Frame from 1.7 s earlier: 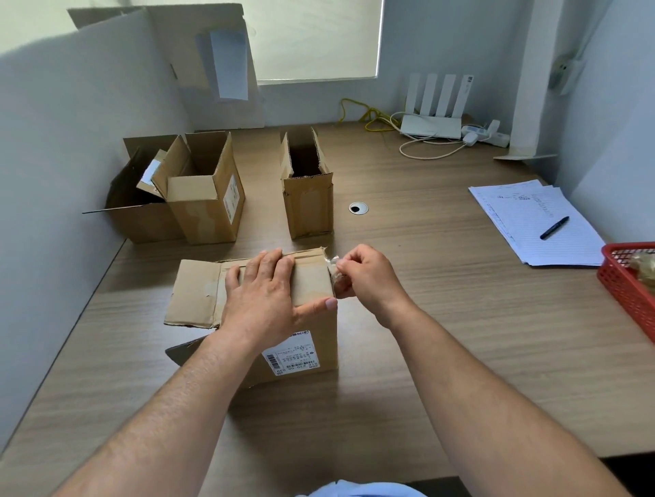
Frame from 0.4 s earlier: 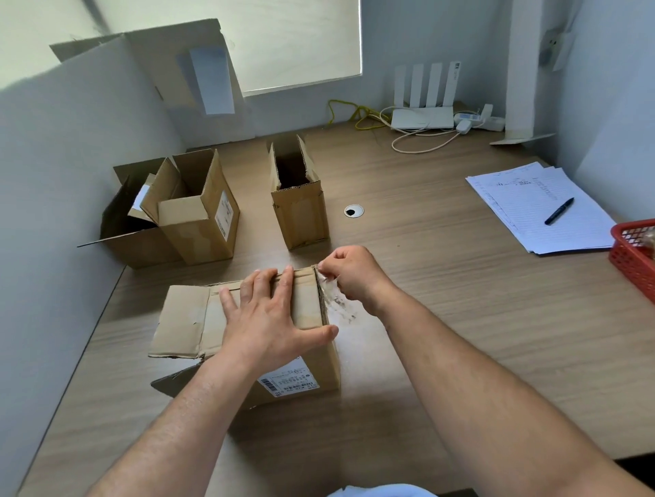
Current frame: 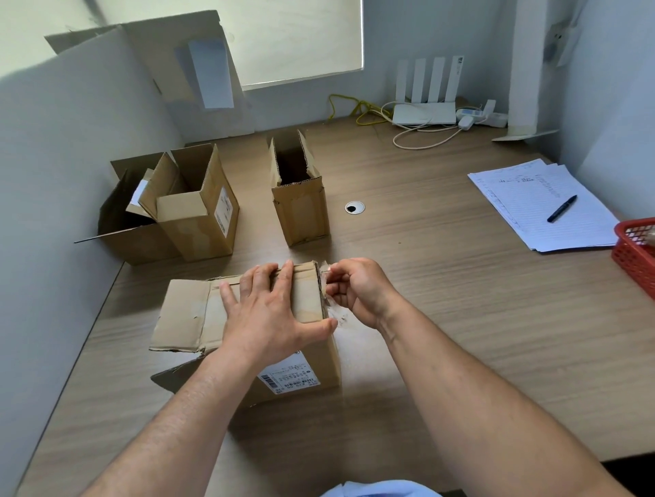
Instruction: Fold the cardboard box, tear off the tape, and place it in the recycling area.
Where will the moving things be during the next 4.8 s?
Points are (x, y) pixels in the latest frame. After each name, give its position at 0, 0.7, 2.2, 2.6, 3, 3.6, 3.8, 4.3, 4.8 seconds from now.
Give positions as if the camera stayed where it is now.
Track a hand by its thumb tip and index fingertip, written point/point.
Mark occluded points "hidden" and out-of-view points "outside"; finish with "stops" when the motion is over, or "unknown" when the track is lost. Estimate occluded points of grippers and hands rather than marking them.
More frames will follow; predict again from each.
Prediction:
cardboard box with white shipping label: (268, 334) (267, 336) (307, 311) (313, 328) (313, 337) stops
crumpled strip of clear packing tape: (331, 292) (326, 286) (269, 303) (305, 295) (290, 316) (307, 304) (305, 310) (311, 296) (312, 304)
left hand: (334, 319)/(288, 254) (331, 328)/(284, 253) (300, 366)/(248, 290) (294, 380)/(256, 303) (284, 392)/(253, 313) (284, 396)/(253, 313) (281, 394)/(256, 310) (328, 352)/(275, 282) (326, 350)/(278, 284)
right hand: (331, 271)/(327, 276) (326, 273)/(321, 276) (284, 303)/(277, 304) (321, 274)/(318, 272) (295, 293)/(302, 296) (313, 292)/(320, 279) (301, 291)/(314, 297) (313, 287)/(323, 284) (297, 307)/(320, 289)

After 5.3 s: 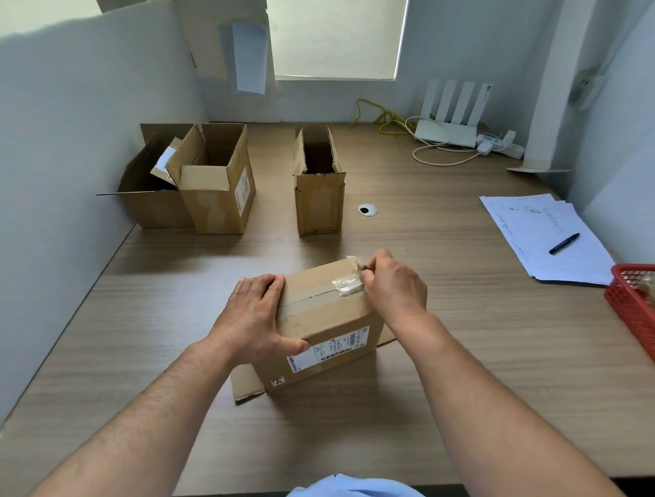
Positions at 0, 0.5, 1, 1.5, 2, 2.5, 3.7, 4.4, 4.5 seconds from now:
cardboard box with white shipping label: (315, 324) (314, 322) (313, 329) (304, 331) (284, 331) (280, 335) (275, 330) (276, 322) (276, 322)
crumpled strip of clear packing tape: (350, 280) (345, 273) (363, 288) (359, 287) (345, 295) (347, 294) (341, 336) (341, 310) (341, 309)
left hand: (308, 342)/(281, 267) (338, 330)/(302, 259) (323, 343)/(301, 265) (316, 348)/(295, 268) (342, 346)/(323, 267) (337, 350)/(300, 267) (314, 384)/(307, 290) (321, 367)/(301, 271) (322, 364)/(302, 268)
right hand: (365, 262)/(374, 261) (347, 270)/(351, 267) (372, 260)/(366, 282) (367, 277)/(364, 288) (350, 282)/(353, 299) (369, 270)/(366, 300) (342, 293)/(340, 295) (335, 275)/(335, 275) (338, 274)/(338, 272)

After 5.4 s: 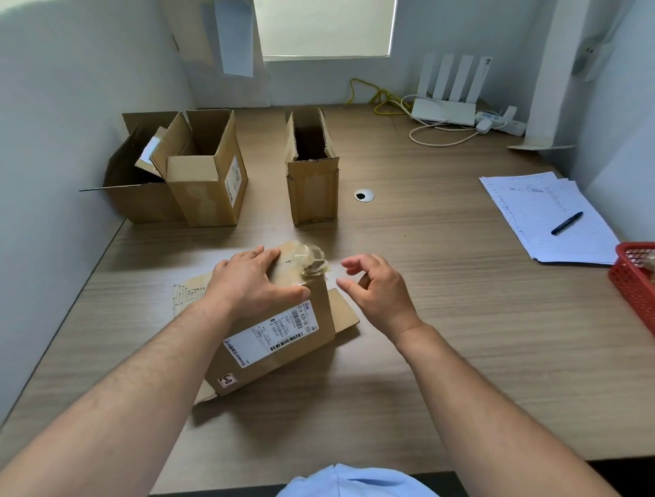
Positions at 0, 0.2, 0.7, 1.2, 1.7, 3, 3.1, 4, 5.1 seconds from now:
cardboard box with white shipping label: (264, 323) (263, 319) (262, 319) (261, 321) (262, 323) (260, 326) (260, 326) (473, 320) (576, 301)
crumpled strip of clear packing tape: (310, 261) (310, 261) (306, 258) (314, 258) (299, 289) (326, 281) (327, 282) (564, 254) outside
left hand: (308, 290)/(277, 244) (307, 285)/(276, 242) (307, 284)/(276, 243) (312, 316)/(285, 256) (315, 321)/(286, 258) (310, 332)/(285, 257) (310, 331)/(287, 258) (534, 336)/(501, 257) (644, 315)/(585, 246)
right hand: (339, 277)/(343, 261) (328, 285)/(336, 272) (325, 280)/(328, 270) (326, 248)/(326, 247) (305, 267)/(310, 262) (329, 263)/(322, 269) (323, 267)/(323, 273) (578, 254)/(579, 252) outside

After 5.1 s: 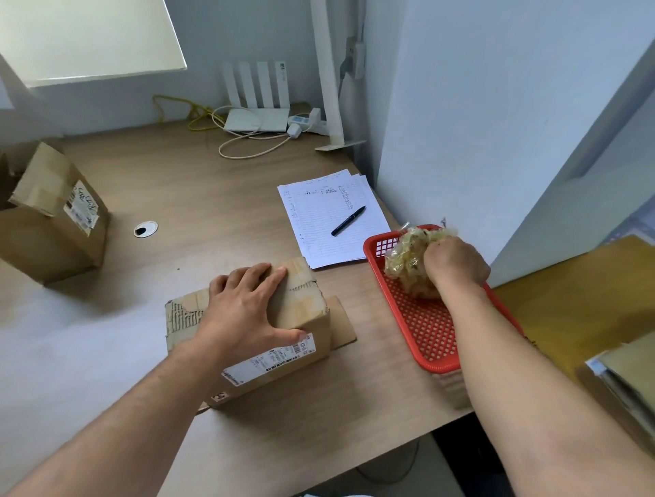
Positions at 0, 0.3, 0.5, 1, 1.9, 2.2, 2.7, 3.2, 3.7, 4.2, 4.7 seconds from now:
cardboard box with white shipping label: (254, 330) (250, 336) (231, 347) (144, 386) (124, 369) (118, 365) (116, 381) (118, 375) (98, 387) (104, 376) (118, 344)
left hand: (306, 332)/(284, 261) (304, 338)/(283, 264) (287, 352)/(267, 271) (121, 394)/(123, 319) (75, 387)/(54, 353) (0, 346)/(37, 358) (49, 469)/(27, 353) (89, 400)/(34, 345) outside outside/(8, 381) outside/(37, 322)
right hand: (445, 241)/(445, 252) (446, 215)/(448, 237) (332, 253)/(336, 257) (202, 317)/(221, 296) (177, 286)/(184, 295) (179, 280)/(185, 291) (172, 280)/(181, 301) (163, 318)/(185, 320) (210, 296)/(208, 332) (206, 285)/(205, 317) (224, 255)/(192, 294)

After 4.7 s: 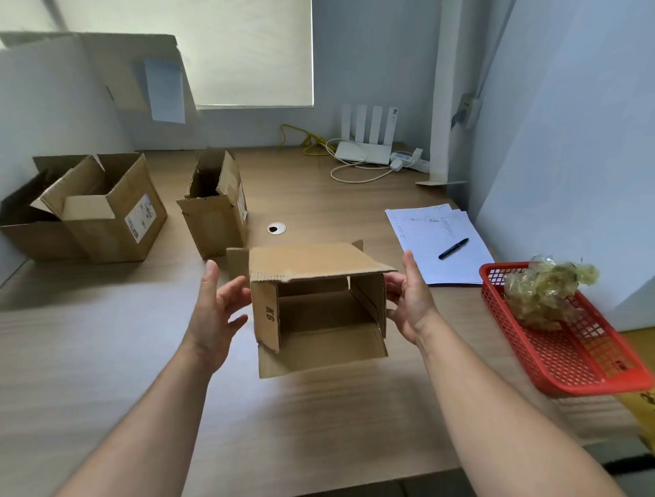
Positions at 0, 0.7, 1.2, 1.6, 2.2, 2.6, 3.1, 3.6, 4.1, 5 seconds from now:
cardboard box with white shipping label: (317, 304) (309, 335) (287, 351) (292, 360) (298, 361) (295, 361) (332, 379) outside outside outside
left hand: (213, 262)/(257, 277) (270, 317)/(263, 325) (236, 356)/(223, 345) (280, 375)/(259, 342) (281, 377)/(263, 341) (257, 383)/(212, 360) (292, 416)/(246, 383) outside outside outside
right hand: (404, 251)/(365, 278) (358, 311)/(361, 299) (316, 351)/(321, 324) (313, 352)/(320, 324) (284, 348)/(285, 321) (338, 359)/(378, 345) (390, 399)/(437, 389) outside unknown

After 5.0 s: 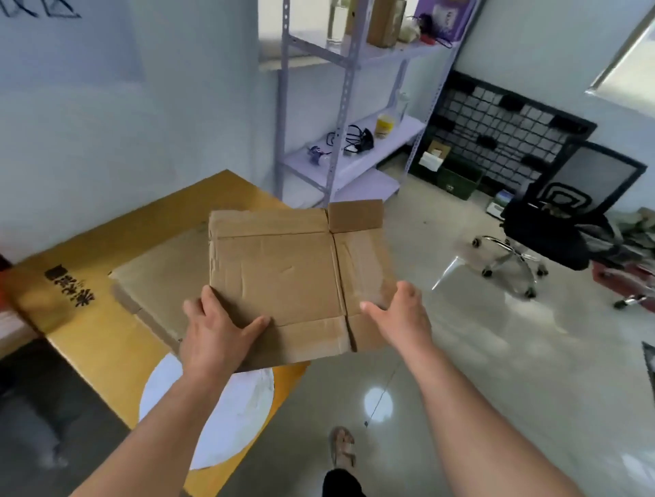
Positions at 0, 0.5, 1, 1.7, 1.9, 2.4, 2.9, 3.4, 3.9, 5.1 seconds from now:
cardboard box with white shipping label: (302, 284) (223, 259) (212, 276) (221, 289) (221, 291) (214, 275) (214, 275) (214, 275) hidden hidden
left hand: (269, 312)/(206, 285) (222, 283)/(146, 288) (207, 292)/(145, 304) (223, 281)/(190, 273) (223, 285)/(193, 283) (208, 281)/(180, 272) (125, 430)/(118, 456) unknown
right hand: (363, 301)/(399, 287) (289, 240)/(309, 219) (265, 249)/(280, 229) (225, 270)/(211, 247) (224, 271)/(211, 249) (222, 261)/(208, 242) (161, 360)/(160, 356) outside unknown

